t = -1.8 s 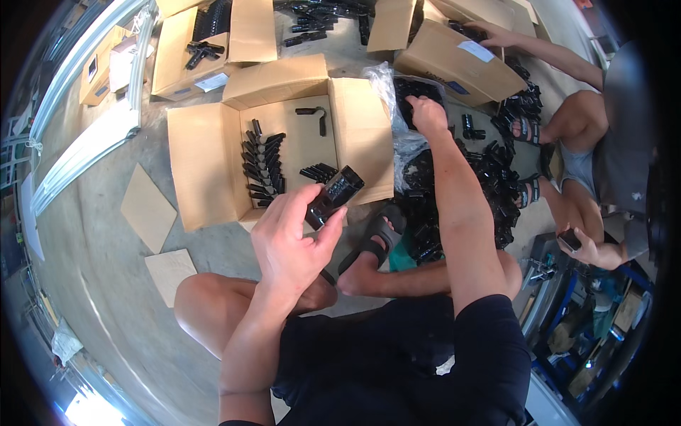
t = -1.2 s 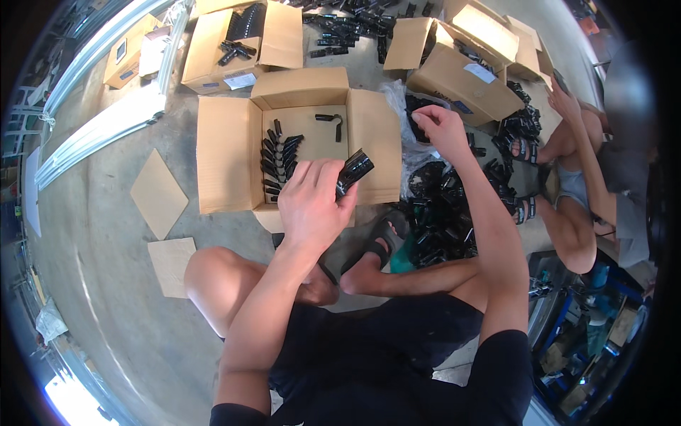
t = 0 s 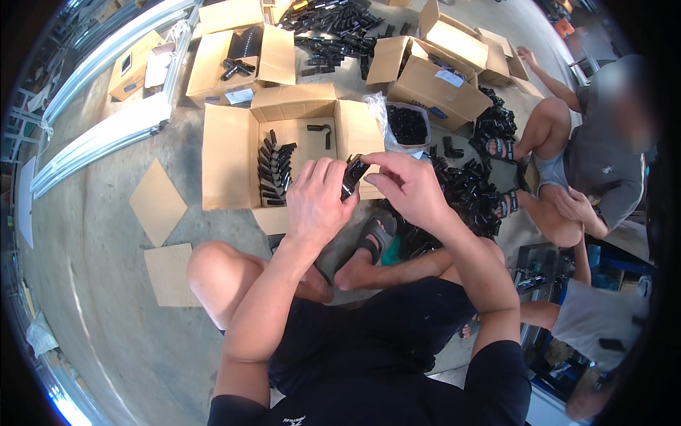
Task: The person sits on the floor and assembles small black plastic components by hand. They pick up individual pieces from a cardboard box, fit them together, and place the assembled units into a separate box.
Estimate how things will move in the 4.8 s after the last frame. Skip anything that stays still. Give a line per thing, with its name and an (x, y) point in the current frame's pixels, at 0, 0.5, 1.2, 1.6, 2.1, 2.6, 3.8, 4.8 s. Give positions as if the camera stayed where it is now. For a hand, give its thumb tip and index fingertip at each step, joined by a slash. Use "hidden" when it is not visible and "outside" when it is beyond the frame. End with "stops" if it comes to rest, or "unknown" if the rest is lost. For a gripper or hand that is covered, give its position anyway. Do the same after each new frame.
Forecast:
black elbow pipe joint: (353, 175) (342, 169) (372, 176) (380, 180) (377, 183) (374, 182) (349, 177) (350, 172)
small dark nut: hidden hidden hidden hidden hidden hidden (366, 177) (379, 163)
left hand: (352, 185)/(344, 171) (345, 176)/(339, 160) (360, 174)/(357, 150) (372, 185)/(372, 156) (370, 189)/(374, 161) (369, 183)/(371, 160) (347, 172)/(342, 153) (335, 161)/(335, 155)
right hand: (372, 176)/(369, 162) (380, 166)/(363, 164) (384, 180)/(370, 161) (391, 187)/(377, 164) (392, 186)/(370, 160) (377, 180)/(372, 168) (375, 178)/(366, 173) (385, 167)/(378, 158)

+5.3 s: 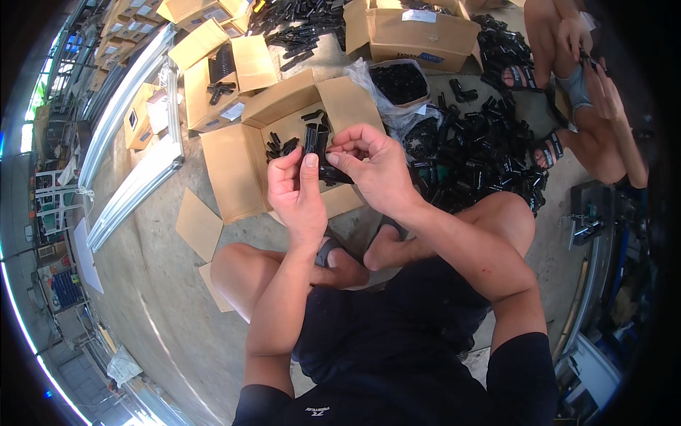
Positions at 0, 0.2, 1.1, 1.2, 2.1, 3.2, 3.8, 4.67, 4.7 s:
black elbow pipe joint: (322, 154) (322, 153) (59, 263) (37, 287) hidden hidden (49, 310) (417, 166) (436, 162)
left hand: (308, 158)/(304, 151) (311, 159)/(306, 153) (322, 157)/(314, 151) (321, 156)/(314, 151) (324, 156)/(318, 150) (327, 158)/(320, 151) (319, 156)/(314, 152) (303, 142)/(305, 133) (296, 142)/(300, 133)
right hand: (332, 157)/(335, 145) (333, 158)/(338, 142) (342, 154)/(341, 157) (341, 154)/(342, 157) (345, 154)/(345, 149) (343, 151)/(343, 150) (345, 149)/(345, 150) (464, 156)/(467, 151) (478, 156)/(479, 151)

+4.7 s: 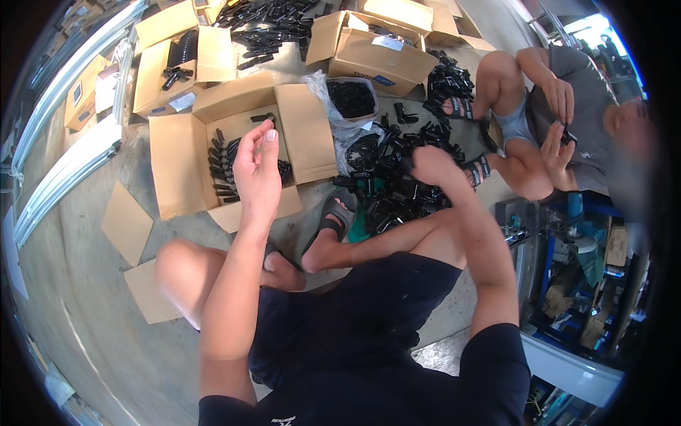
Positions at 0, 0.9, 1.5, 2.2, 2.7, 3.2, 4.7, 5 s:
black elbow pipe joint: (409, 163) (202, 178) (170, 159) hidden hidden hidden hidden hidden
black elbow joint half: (261, 117) (261, 117) hidden hidden (281, 141) (273, 146) (292, 134) (295, 142)
black elbow joint half: (273, 126) (273, 126) (262, 141) (284, 149) (316, 160) (327, 134) (291, 137) (292, 143)
left hand: (272, 132)/(271, 125) (124, 158)/(147, 140) (135, 147)/(157, 128) (204, 121)/(193, 115) (242, 139)/(263, 155) (249, 146)/(269, 145) (270, 139)/(278, 131) (286, 146)/(285, 131)
right hand: (421, 170)/(421, 166) (266, 166)/(270, 158) (257, 132)/(259, 126) (271, 143)/(254, 132) (307, 158)/(305, 145) (337, 118)/(331, 113) (305, 164)/(299, 137) (307, 165)/(301, 141)

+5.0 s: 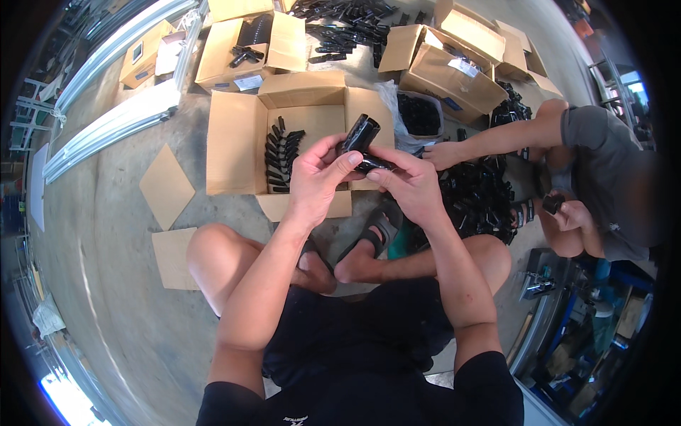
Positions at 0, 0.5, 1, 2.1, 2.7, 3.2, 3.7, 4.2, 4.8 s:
black elbow joint half: (356, 147) (348, 152) (352, 146) (370, 151) (372, 156) (374, 154) (379, 156) (368, 158) (352, 145)
black elbow joint half: (364, 151) (353, 156) (357, 147) (375, 152) (375, 158) (377, 156) (383, 160) (371, 163) (355, 149)
small black bolt: hidden hidden hidden (397, 148) (368, 168) hidden hidden hidden hidden
left hand: (356, 153)/(356, 137) (349, 155)/(347, 140) (356, 155)/(344, 137) (368, 164)/(358, 142) (363, 173)/(360, 151) (371, 168)/(363, 147) (380, 168)/(377, 145) (359, 152)/(359, 139) (341, 136)/(344, 130)
right hand: (372, 176)/(370, 150) (393, 149)/(391, 136) (416, 122)/(418, 121) (406, 155)/(409, 142) (376, 169)/(376, 159) (391, 158)/(398, 130) (390, 161)/(387, 140) (424, 117)/(417, 117) (412, 174)/(411, 171)

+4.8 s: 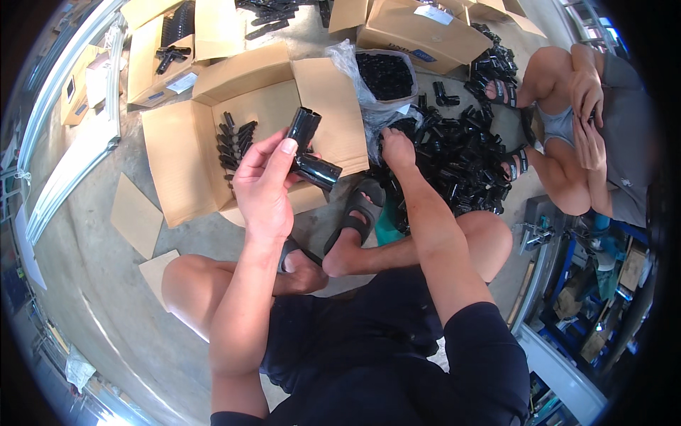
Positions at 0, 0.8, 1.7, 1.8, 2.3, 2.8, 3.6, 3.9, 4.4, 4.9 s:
black elbow joint half: (303, 150) (297, 158) (290, 158) (298, 158) (323, 152) (329, 153) (329, 155) (333, 154) stops
black elbow joint half: (308, 154) (302, 161) (296, 162) (304, 161) (328, 156) (334, 157) (334, 158) (337, 158) stops
left hand: (286, 143)/(290, 130) (274, 152)/(288, 141) (270, 157)/(273, 139) (281, 158)/(281, 140) (312, 154)/(307, 135) (322, 156)/(313, 138) (320, 158)/(310, 137) (322, 159)/(312, 138) (324, 160)/(316, 139) (326, 160)/(318, 138)
right hand: (387, 141)/(386, 137) (383, 141)/(383, 139) (349, 146)/(347, 135) (345, 144)/(344, 134) (338, 150)/(333, 148) (344, 156)/(338, 153) (341, 158)/(338, 158) (345, 157)/(341, 158) (348, 157)/(344, 157) (351, 157)/(347, 158)

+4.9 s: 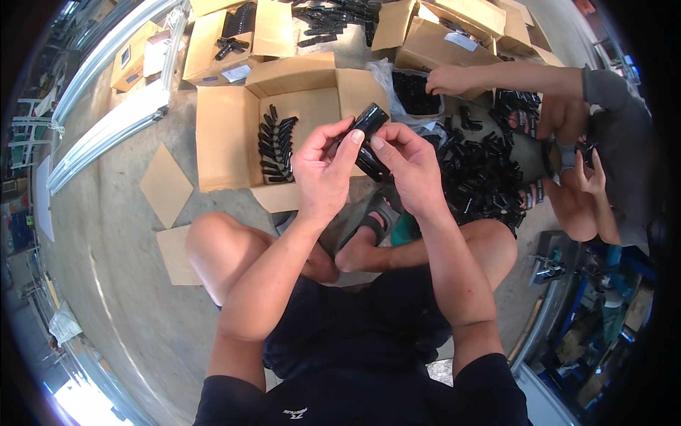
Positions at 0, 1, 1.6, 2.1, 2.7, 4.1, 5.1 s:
black elbow joint half: (366, 135) (365, 138) (378, 158) (385, 155) (385, 158) (254, 88) (242, 105)
black elbow joint half: (369, 138) (370, 141) (383, 161) (390, 158) (390, 162) (260, 91) (250, 109)
left hand: (357, 136)/(352, 120) (355, 134)/(352, 120) (356, 133)/(357, 135) (374, 173)/(379, 144) (377, 175)/(376, 148) (252, 88)/(241, 77) (243, 108)/(235, 98)
right hand: (377, 140)/(373, 141) (385, 138)/(377, 134) (380, 174)/(377, 137) (391, 175)/(392, 138) (387, 177)/(391, 143) (381, 149)/(380, 146) (321, 205)/(321, 180)

